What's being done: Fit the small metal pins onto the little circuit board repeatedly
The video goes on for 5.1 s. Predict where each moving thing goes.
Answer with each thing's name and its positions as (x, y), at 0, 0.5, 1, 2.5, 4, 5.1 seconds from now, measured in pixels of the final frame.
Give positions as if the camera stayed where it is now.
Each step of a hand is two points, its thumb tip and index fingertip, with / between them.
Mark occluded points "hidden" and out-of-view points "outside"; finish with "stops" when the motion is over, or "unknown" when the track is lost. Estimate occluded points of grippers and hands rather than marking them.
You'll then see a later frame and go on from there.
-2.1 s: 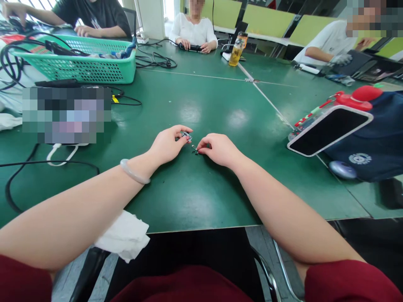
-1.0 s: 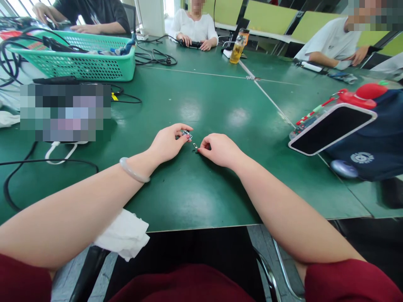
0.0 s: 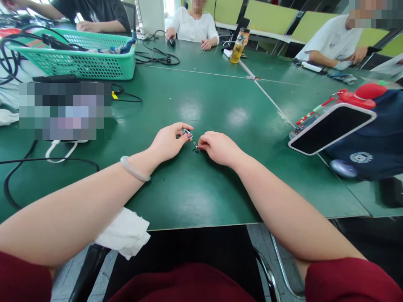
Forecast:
small circuit board: (187, 133) (187, 134) (187, 133) (187, 134) (193, 140) (194, 138)
small metal pin: hidden hidden hidden (193, 150) (197, 140) (198, 138)
left hand: (190, 136)/(192, 131) (190, 136)/(193, 131) (190, 136)/(192, 131) (189, 136)/(193, 131) (199, 147)/(197, 139) (199, 144)/(193, 138)
right hand: (201, 146)/(200, 151) (196, 147)/(197, 150) (195, 149)/(196, 151) (194, 147)/(196, 149) (198, 141)/(199, 142) (201, 140)/(201, 140)

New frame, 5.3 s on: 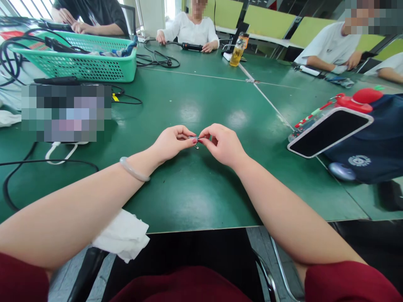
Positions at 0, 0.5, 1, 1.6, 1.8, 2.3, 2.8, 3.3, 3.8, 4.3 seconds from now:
small circuit board: (193, 138) (191, 135) (191, 136) (193, 139) (194, 140) (194, 142) (194, 142) (192, 139) (175, 133) hidden
small metal pin: hidden hidden hidden (198, 149) (199, 148) (198, 142) (197, 141) hidden hidden hidden
left hand: (199, 142)/(194, 138) (196, 139)/(192, 134) (196, 140)/(191, 136) (197, 144)/(193, 138) (197, 145)/(193, 139) (198, 149)/(193, 142) (199, 149)/(194, 141) (198, 139)/(199, 136) (182, 137)/(184, 132) unknown
right hand: (202, 140)/(201, 140) (196, 147)/(197, 147) (195, 148)/(196, 151) (201, 148)/(199, 147) (201, 147)/(200, 149) (203, 139)/(201, 143) (201, 138)/(198, 142) (193, 143)/(197, 141) (189, 146)/(195, 145) (198, 141)/(199, 146)

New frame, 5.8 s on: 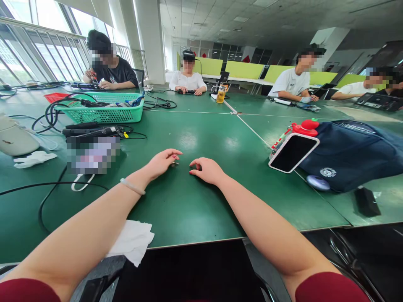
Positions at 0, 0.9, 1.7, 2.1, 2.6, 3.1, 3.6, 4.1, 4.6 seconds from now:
left hand: (174, 155)/(179, 153) (181, 158)/(184, 160) (188, 165)/(190, 158) (189, 166)/(191, 156) (188, 167)/(192, 156) (188, 167)/(192, 156) (187, 167)/(191, 155) (181, 167)/(186, 163) (184, 166)/(187, 163)
right hand: (190, 171)/(191, 167) (191, 165)/(190, 168) (189, 160)/(191, 163) (189, 160)/(191, 163) (189, 159)/(193, 163) (189, 160)/(192, 164) (187, 162)/(189, 166) (194, 167)/(194, 169) (192, 164)/(193, 167)

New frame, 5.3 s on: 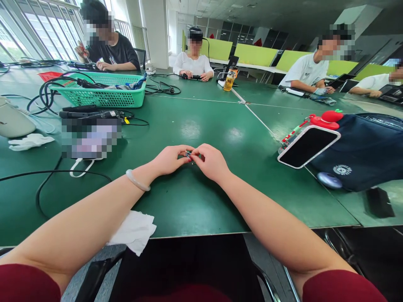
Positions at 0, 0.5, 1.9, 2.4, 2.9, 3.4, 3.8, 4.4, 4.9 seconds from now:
small metal pin: hidden hidden hidden (194, 161) (190, 156) (191, 155) (190, 154) hidden hidden
left hand: (191, 159)/(195, 153) (190, 158)/(192, 152) (184, 155)/(184, 150) (186, 158)/(186, 153) (191, 161)/(190, 155) stops

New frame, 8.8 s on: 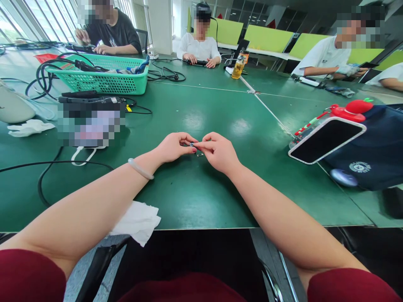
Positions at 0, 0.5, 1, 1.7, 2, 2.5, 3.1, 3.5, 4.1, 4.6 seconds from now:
left hand: (197, 152)/(196, 145) (193, 149)/(191, 142) (195, 150)/(194, 142) (198, 152)/(197, 144) (199, 152)/(198, 143) (201, 149)/(199, 141) (201, 145)/(199, 139) (198, 141)/(197, 138) (197, 151)/(198, 146) (197, 150)/(198, 146)
right hand: (199, 147)/(193, 147) (196, 152)/(194, 150) (199, 146)/(201, 146) (197, 145)/(203, 142) (197, 144)/(204, 142) (200, 141)/(202, 143) (203, 142)/(199, 140) (205, 141)/(198, 139) (199, 152)/(199, 154) (206, 155)/(205, 156)

